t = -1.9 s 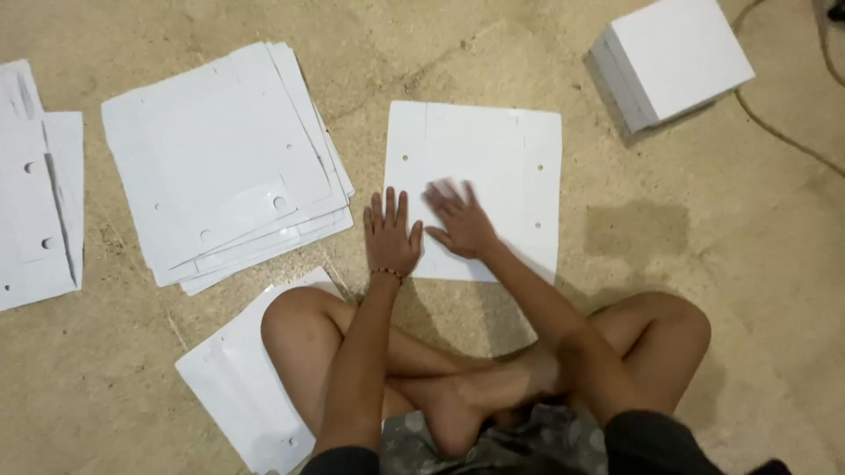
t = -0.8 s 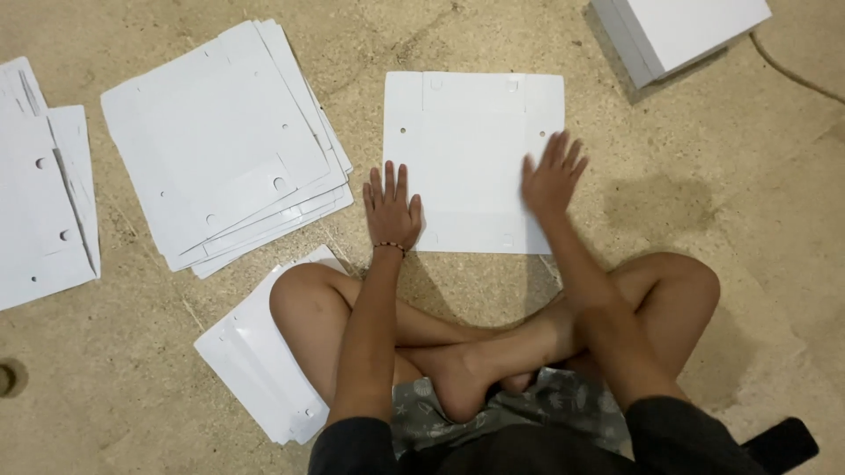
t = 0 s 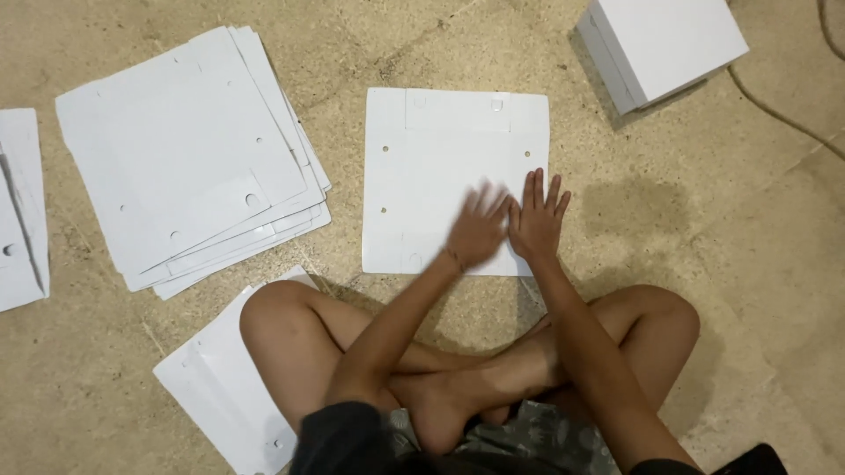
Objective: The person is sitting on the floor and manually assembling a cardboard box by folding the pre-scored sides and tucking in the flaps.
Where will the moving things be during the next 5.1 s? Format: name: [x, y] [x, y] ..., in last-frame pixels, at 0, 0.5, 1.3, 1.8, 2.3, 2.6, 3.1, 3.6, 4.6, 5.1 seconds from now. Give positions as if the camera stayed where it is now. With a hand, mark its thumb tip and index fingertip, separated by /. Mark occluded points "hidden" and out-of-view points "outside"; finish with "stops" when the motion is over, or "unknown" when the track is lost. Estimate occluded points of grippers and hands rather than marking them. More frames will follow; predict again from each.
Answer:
white and grey cardboard box blank: [456, 182] [454, 208] [517, 198] [506, 153] [456, 189] [458, 181] [433, 184] [430, 161] [430, 156] [429, 153]
left hand: [508, 230]/[511, 199] [434, 240]/[365, 201] [439, 253]/[413, 225] [377, 247]/[381, 243] [438, 277]/[431, 252] [437, 271]/[424, 246] [445, 256]/[434, 226] [468, 251]/[469, 223] [466, 246]/[465, 216] [465, 242]/[465, 214]
right hand: [512, 202]/[530, 173] [515, 223]/[550, 206] [586, 218]/[601, 224] [451, 229]/[452, 213] [447, 278]/[447, 246] [449, 271]/[455, 245] [473, 241]/[501, 218] [477, 222]/[500, 196] [469, 179]/[493, 150] [466, 164]/[494, 134]

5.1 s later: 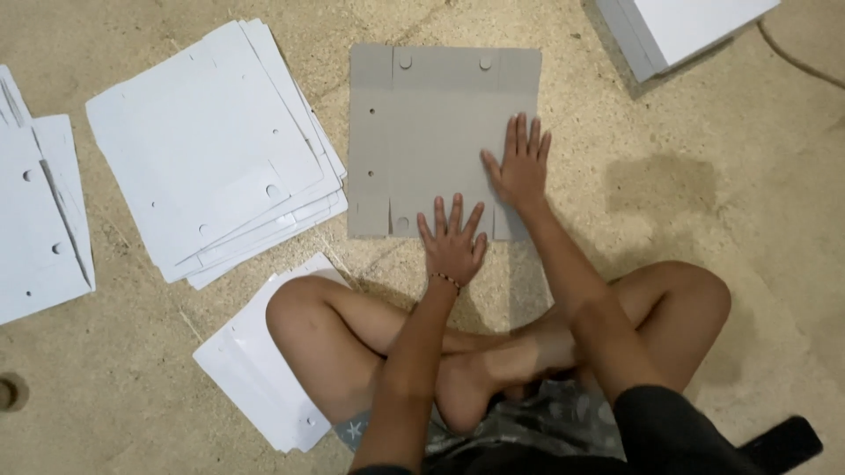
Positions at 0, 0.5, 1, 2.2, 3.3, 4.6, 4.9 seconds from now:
white and grey cardboard box blank: [444, 142] [444, 143] [445, 154] [479, 168] stops
left hand: [482, 235]/[482, 206] [483, 236]/[477, 204] [483, 247]/[482, 217] [448, 175]/[418, 148] [450, 183]/[416, 153] [441, 131]/[407, 104] [440, 139]/[408, 113]
right hand: [483, 154]/[512, 120] [477, 96]/[518, 59] [486, 216]/[514, 185] [501, 192]/[519, 157] stops

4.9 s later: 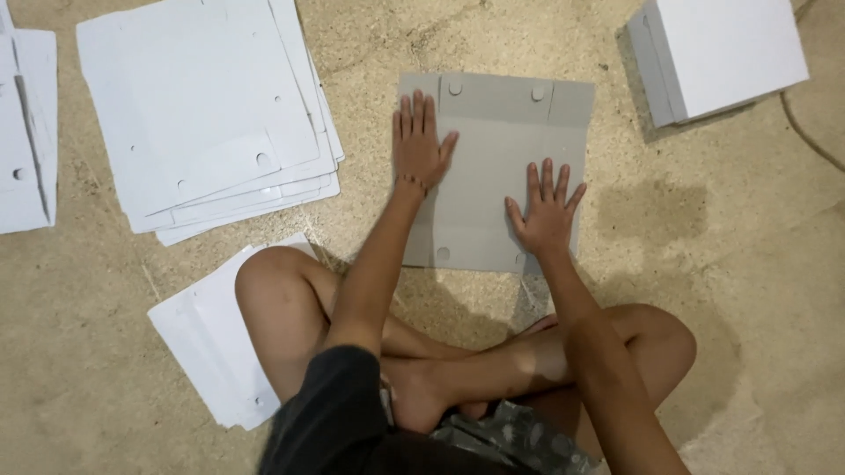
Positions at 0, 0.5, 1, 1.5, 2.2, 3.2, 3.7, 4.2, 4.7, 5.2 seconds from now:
white and grey cardboard box blank: [491, 172] [489, 176] [488, 172] [487, 179] [487, 172] [491, 201] [483, 201] [478, 183] [478, 174] [478, 172]
left hand: [457, 131]/[429, 98] [452, 204]/[428, 169] [459, 115]/[430, 81] [449, 229]/[423, 195] [450, 130]/[424, 99] [410, 269]/[387, 241] [464, 279]/[437, 241] [450, 255]/[445, 220] [452, 251]/[443, 214] [454, 249]/[443, 214]
right hand: [508, 200]/[531, 165] [507, 205]/[528, 171] [506, 203]/[532, 167] [502, 209]/[525, 175] [504, 202]/[529, 166] [540, 229]/[571, 202] [508, 288]/[536, 274] [472, 245]/[493, 214] [490, 114]/[528, 91] [418, 182]/[426, 139]

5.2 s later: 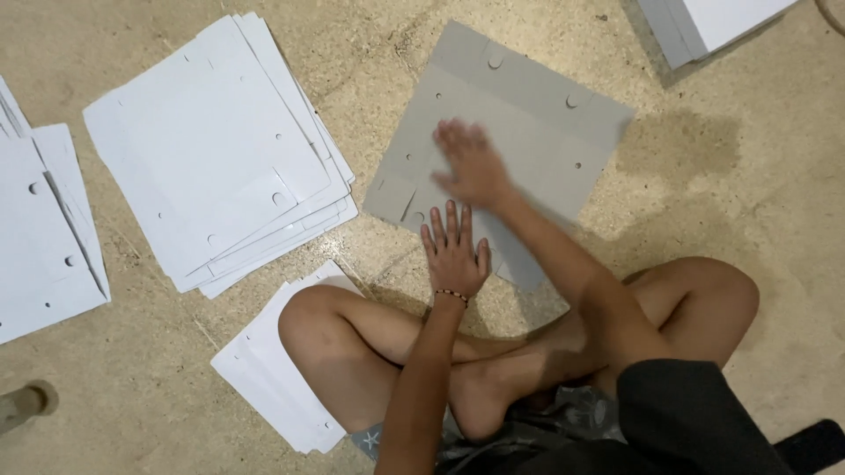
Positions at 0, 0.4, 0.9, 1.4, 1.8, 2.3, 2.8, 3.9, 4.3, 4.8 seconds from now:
white and grey cardboard box blank: [495, 156] [494, 159] [510, 164] [507, 163] [507, 165] [502, 166] [505, 164] [494, 167] [486, 168] [507, 180]
left hand: [483, 239]/[466, 207] [482, 242]/[465, 209] [472, 230]/[471, 196] [509, 153]/[493, 120] [488, 177]/[460, 144] [526, 231]/[508, 194] [523, 222]/[520, 190] [510, 246]/[496, 213] [560, 228]/[512, 203] [404, 226]/[361, 203]
right hand: [435, 179]/[435, 133] [496, 135]/[523, 96] [521, 213]/[545, 174] [516, 224]/[531, 190] [516, 224]/[528, 191] [527, 217]/[527, 189] [530, 214]/[535, 183] [510, 162]/[512, 133] [577, 233]/[606, 213] [566, 242]/[591, 217]

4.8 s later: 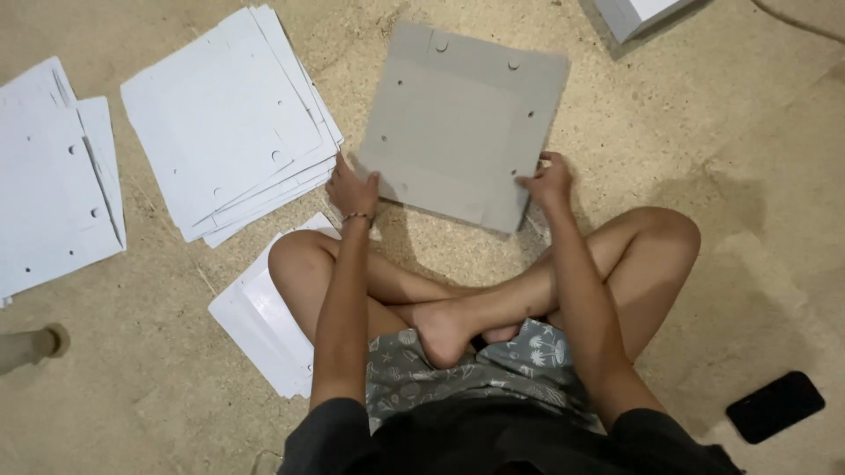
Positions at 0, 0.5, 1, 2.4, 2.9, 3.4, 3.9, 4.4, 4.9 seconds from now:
white and grey cardboard box blank: [462, 127] [475, 129] [466, 125] [438, 103] stops
left hand: [377, 175]/[339, 154] [418, 182]/[401, 165] [495, 198]/[466, 165] [477, 168]/[465, 139] [484, 170]/[464, 139] stops
right hand: [517, 179]/[540, 158] [539, 152]/[550, 131] [487, 158]/[490, 135] [462, 106]/[479, 74] [453, 65]/[469, 34] [482, 163]/[500, 136] [446, 50]/[465, 21] [480, 179]/[503, 151] [450, 69]/[468, 40]

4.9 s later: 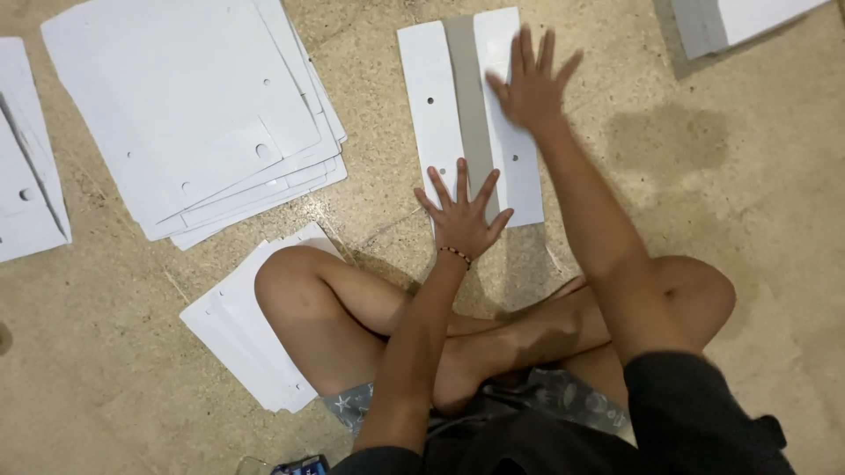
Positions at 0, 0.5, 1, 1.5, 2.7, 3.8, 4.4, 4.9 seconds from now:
white and grey cardboard box blank: [471, 121] [469, 118] [456, 114] [462, 111] [498, 128] [493, 116] [494, 126] [502, 132]
left hand: [509, 211]/[497, 172] [505, 209]/[494, 171] [504, 206]/[491, 168] [510, 203]/[489, 162] [482, 227]/[473, 193] [473, 218]/[462, 190] [478, 228]/[469, 188] [489, 233]/[475, 190]
right hand: [490, 75]/[518, 37] [503, 180]/[529, 145] [497, 183]/[523, 144] [465, 59]/[491, 13] [434, 191]/[449, 147] [408, 160]/[430, 114] [424, 189]/[437, 144] [419, 185]/[442, 145]

